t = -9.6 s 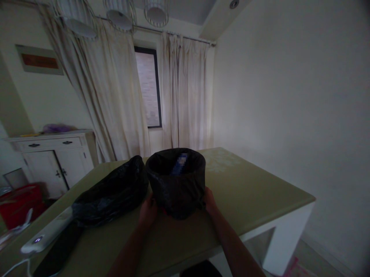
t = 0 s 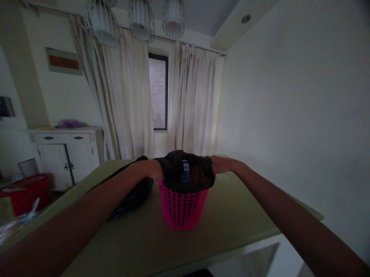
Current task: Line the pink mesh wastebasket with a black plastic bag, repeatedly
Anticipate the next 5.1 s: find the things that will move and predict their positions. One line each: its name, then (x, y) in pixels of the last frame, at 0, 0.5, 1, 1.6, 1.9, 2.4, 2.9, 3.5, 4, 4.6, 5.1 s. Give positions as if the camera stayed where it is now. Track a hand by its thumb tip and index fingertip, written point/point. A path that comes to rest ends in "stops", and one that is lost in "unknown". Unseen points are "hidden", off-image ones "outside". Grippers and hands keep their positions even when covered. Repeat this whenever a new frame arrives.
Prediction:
black plastic bag: (185, 172) (188, 172) (184, 170) (183, 169) (183, 169) (188, 168) (187, 172) (185, 169) (185, 164) (187, 169) (186, 169)
right hand: (206, 172)/(200, 169) (207, 172)/(203, 172) (201, 154)/(202, 154) (186, 155)/(181, 144) (184, 159)/(175, 140) (183, 146)/(187, 149) (199, 165)/(197, 150) (208, 161)/(205, 156) (209, 125)/(203, 122) (190, 141)/(191, 117) (160, 155)/(163, 160)

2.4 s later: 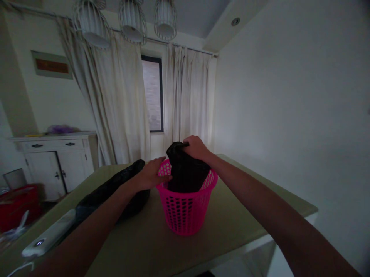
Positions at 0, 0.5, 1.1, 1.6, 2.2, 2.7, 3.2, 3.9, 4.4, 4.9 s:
left hand: (174, 176)/(171, 159) (172, 147)/(171, 148) (166, 145)/(170, 145) (163, 146)/(165, 146) (163, 145)/(159, 140) (164, 160)/(163, 144) (177, 146)/(175, 152) (194, 156)/(189, 150) (174, 154)/(172, 149) (163, 135)/(176, 152)
right hand: (181, 147)/(184, 150) (197, 166)/(194, 151) (206, 161)/(202, 157) (205, 125)/(199, 122) (187, 143)/(187, 117) (157, 158)/(160, 163) unknown

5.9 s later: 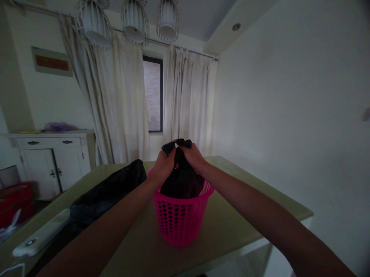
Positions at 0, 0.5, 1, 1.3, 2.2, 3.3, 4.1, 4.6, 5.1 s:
black plastic bag: (182, 174) (184, 179) (181, 181) (182, 179) (178, 178) (197, 138) (210, 166) (223, 196) (223, 196)
black plastic bag: (108, 193) (108, 193) (108, 193) (108, 193) (108, 193) (108, 193) (133, 165) (143, 153) (170, 149)
pink mesh wastebasket: (180, 212) (180, 212) (180, 212) (180, 212) (180, 212) (179, 195) stops
left hand: (179, 149)/(180, 150) (181, 172)/(193, 158) (174, 166)/(186, 157) (179, 156)/(182, 157) (173, 148)/(172, 157) (185, 194)/(184, 192) unknown
right hand: (176, 147)/(176, 149) (177, 168)/(173, 164) (180, 164)/(178, 166) (178, 174)/(175, 170) (184, 172)/(185, 174) (216, 123)/(215, 119) unknown

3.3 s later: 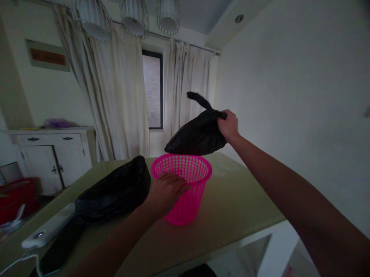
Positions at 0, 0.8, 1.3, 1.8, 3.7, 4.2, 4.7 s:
black plastic bag: (199, 135) (212, 162) (226, 190) stops
black plastic bag: (113, 192) (138, 161) (149, 148) (177, 144) (193, 170) (186, 170) (182, 180)

